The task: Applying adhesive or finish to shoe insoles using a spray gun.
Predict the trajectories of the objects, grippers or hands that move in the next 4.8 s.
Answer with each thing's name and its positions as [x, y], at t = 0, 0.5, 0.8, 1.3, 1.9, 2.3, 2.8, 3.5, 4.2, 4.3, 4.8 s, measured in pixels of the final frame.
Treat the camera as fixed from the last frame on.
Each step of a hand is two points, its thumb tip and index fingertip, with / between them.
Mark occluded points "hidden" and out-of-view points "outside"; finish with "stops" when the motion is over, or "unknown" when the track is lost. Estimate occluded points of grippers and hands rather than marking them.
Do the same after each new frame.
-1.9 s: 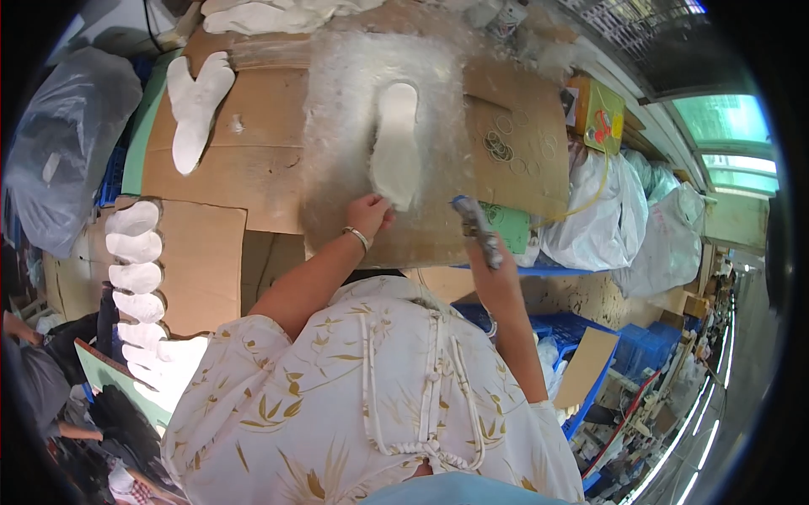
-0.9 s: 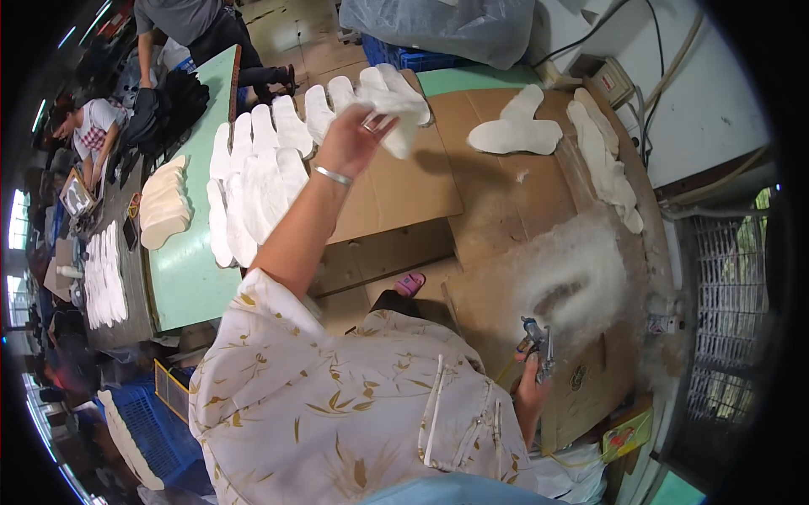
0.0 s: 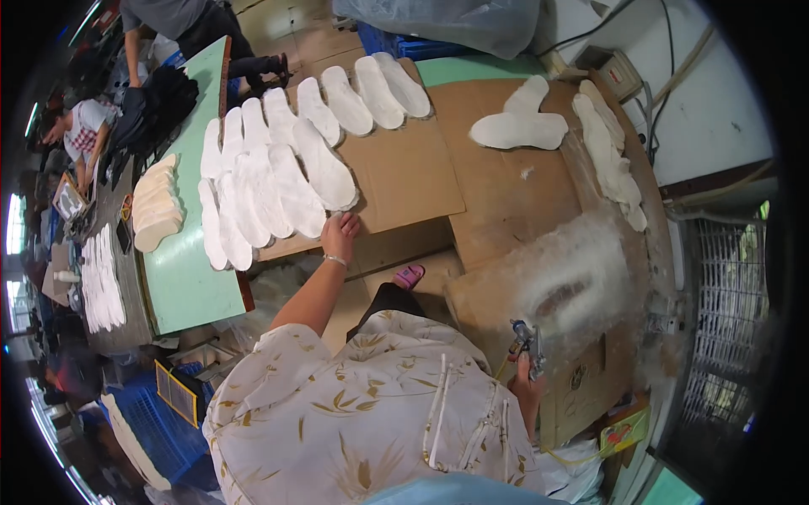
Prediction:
metal spray gun: [526, 346] [529, 354] [523, 358] [521, 366] [512, 409] [553, 400] [594, 341] [593, 331] [583, 338] [578, 338] [567, 346]
white insole: [518, 130] [518, 130] [519, 134] [594, 161] [583, 293] [557, 299] stops
left hand: [338, 216]/[345, 214] [449, 154]/[441, 147] [471, 132]/[465, 131] [590, 148]/[590, 151] [538, 300]/[537, 297] [505, 314]/[502, 312] stops
right hand: [523, 357]/[516, 357] [525, 361]/[519, 360] [513, 366]/[510, 365] [512, 373]/[508, 374] [504, 411]/[501, 409] [543, 404]/[541, 400] [587, 343]/[578, 348] [585, 332]/[576, 339] [574, 339]/[567, 346] [572, 340]/[564, 347] [562, 348]/[553, 355]

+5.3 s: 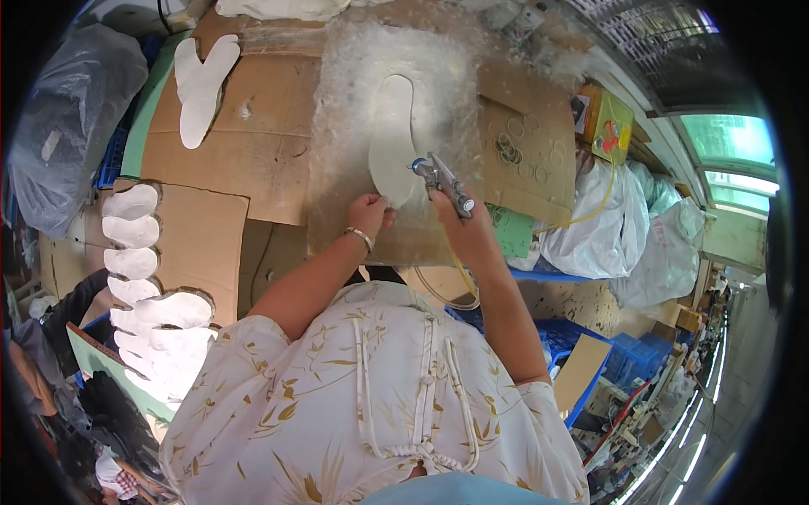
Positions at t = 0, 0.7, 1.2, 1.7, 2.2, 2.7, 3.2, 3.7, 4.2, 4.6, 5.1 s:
metal spray gun: [444, 183] [444, 201] [442, 215] [442, 230] [478, 220] [482, 215] [421, 197] [422, 204] [435, 206] [445, 221] [442, 235]
white insole: [393, 140] [392, 140] [392, 140] [393, 138] [395, 136] [275, 98] [89, 251] [159, 276] [166, 271] stops
white insole: [206, 92] [206, 92] [206, 92] [206, 92] [206, 92] [206, 92] [206, 92] [206, 92] [206, 92] [218, 86] [286, 11]
right hand: [438, 197]/[445, 203] [437, 216]/[445, 222] [439, 232]/[447, 236] [439, 245]/[447, 248] [473, 238]/[473, 234] [484, 226]/[476, 224] [427, 211]/[425, 215] [427, 216]/[424, 215] [440, 218]/[437, 226] [442, 234]/[441, 239] [437, 249]/[440, 250]

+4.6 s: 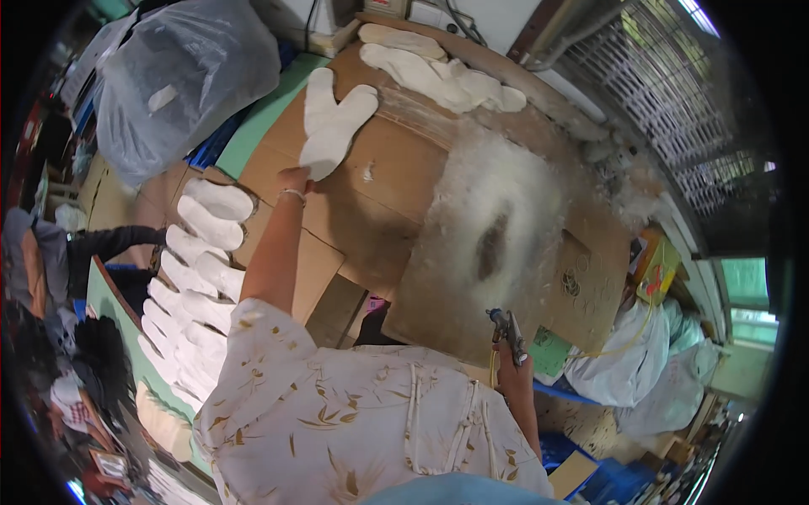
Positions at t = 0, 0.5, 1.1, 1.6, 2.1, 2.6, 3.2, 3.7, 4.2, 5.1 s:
metal spray gun: [508, 333] [503, 345] [527, 367] [538, 258] [535, 243] [531, 251] [530, 265] [521, 279] [518, 293] [507, 319]
white insole: [336, 133] [448, 110] [491, 253] [483, 252] stops
left hand: [310, 172]/[306, 174] [437, 98]/[432, 96] [462, 295]/[458, 292] [460, 297]/[459, 299] [458, 299]/[456, 304] [453, 296]/[454, 301] stops
right hand: [504, 345]/[500, 347] [497, 357]/[497, 356] [519, 375]/[518, 372] [530, 274]/[528, 282] [530, 253]/[527, 266] [526, 264]/[525, 272] [520, 279]/[521, 286] [512, 293]/[512, 298] [509, 305]/[509, 311] [501, 330]/[501, 333]

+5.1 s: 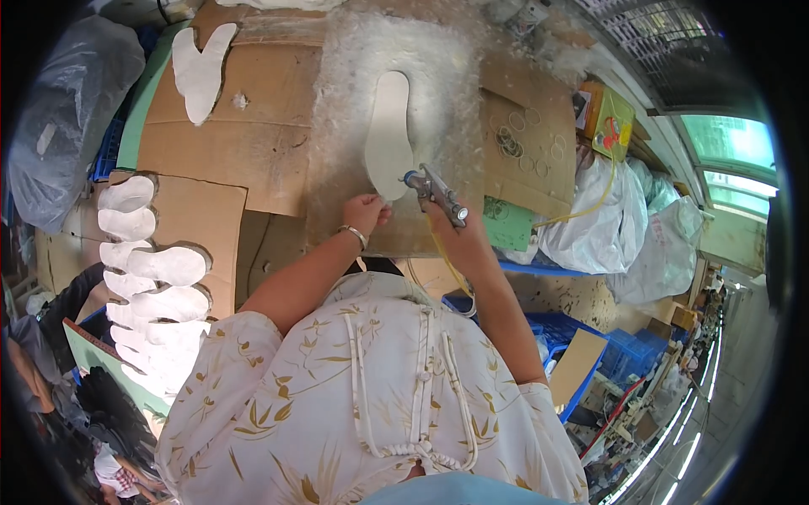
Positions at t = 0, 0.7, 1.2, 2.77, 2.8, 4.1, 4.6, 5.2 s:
metal spray gun: [436, 194] [440, 210] [441, 227] [423, 191] [421, 190] [439, 222] [446, 240] [492, 234]
white insole: [388, 135] [389, 135] [388, 135] [101, 203] [99, 207] [164, 228] stops
white insole: [207, 74] [207, 74] [207, 74] [207, 74] [207, 74] [216, 65] outside [406, 128]
left hand: [382, 197]/[385, 202] [381, 197]/[385, 201] [380, 198]/[383, 200] [96, 228]/[95, 223] [94, 232]/[93, 227] [212, 99]/[215, 102] outside [391, 187]/[389, 188]
right hand: [432, 208]/[437, 213] [435, 227]/[441, 233] [437, 242]/[445, 244] [431, 203]/[426, 209] [429, 204]/[424, 210] [437, 238]/[436, 236] [442, 255]/[444, 251] [486, 250]/[483, 246]

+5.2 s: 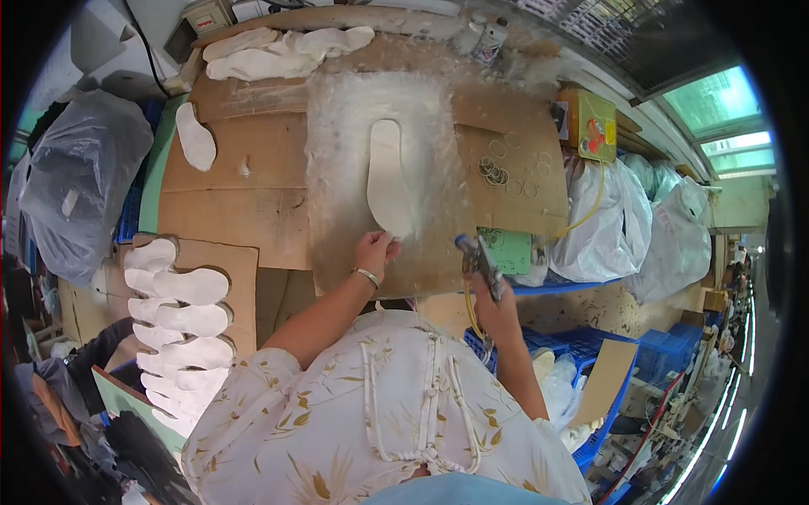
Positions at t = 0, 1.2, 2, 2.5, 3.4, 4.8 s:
metal spray gun: [479, 264] [431, 152] [431, 169] [429, 184] [434, 212] [440, 250]
right hand: [474, 279]/[473, 277] [425, 166]/[433, 177] [426, 184]/[433, 188] [425, 199]/[434, 204] [430, 225]/[437, 230] [439, 265]/[446, 267]

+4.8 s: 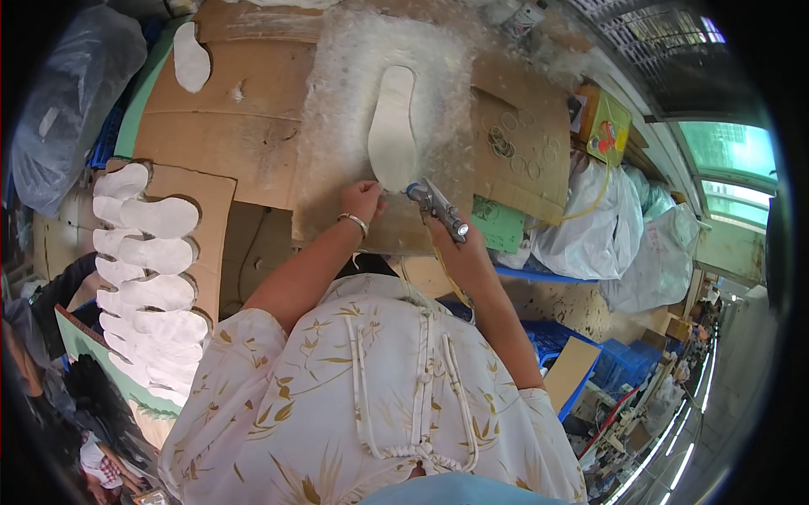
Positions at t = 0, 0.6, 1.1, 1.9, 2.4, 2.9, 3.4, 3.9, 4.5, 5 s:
metal spray gun: [439, 208] [448, 217] [454, 187] [458, 187] [427, 185] [420, 176] [441, 201] [453, 213] [492, 243] [458, 137]
white insole: [393, 129] [391, 129] [386, 126] [132, 139] [158, 189] stops
white insole: [191, 57] [191, 57] [191, 57] [191, 57] [191, 57] [191, 57] [204, 54] outside [396, 112] [392, 126]
left hand: [379, 186]/[381, 188] [378, 187]/[380, 189] [380, 182]/[381, 184] [118, 155]/[122, 153] [180, 190]/[185, 190] [255, 181]/[261, 183] [204, 86]/[207, 90] outside [370, 164]/[368, 164] [382, 185]/[383, 189]
right hand: [436, 224]/[441, 227] [442, 234]/[446, 234] [452, 204]/[453, 200] [461, 198]/[454, 198] [430, 198]/[428, 200] [423, 188]/[421, 189] [436, 210]/[433, 218] [449, 226]/[450, 229] [488, 255]/[485, 253] [455, 155]/[454, 161]

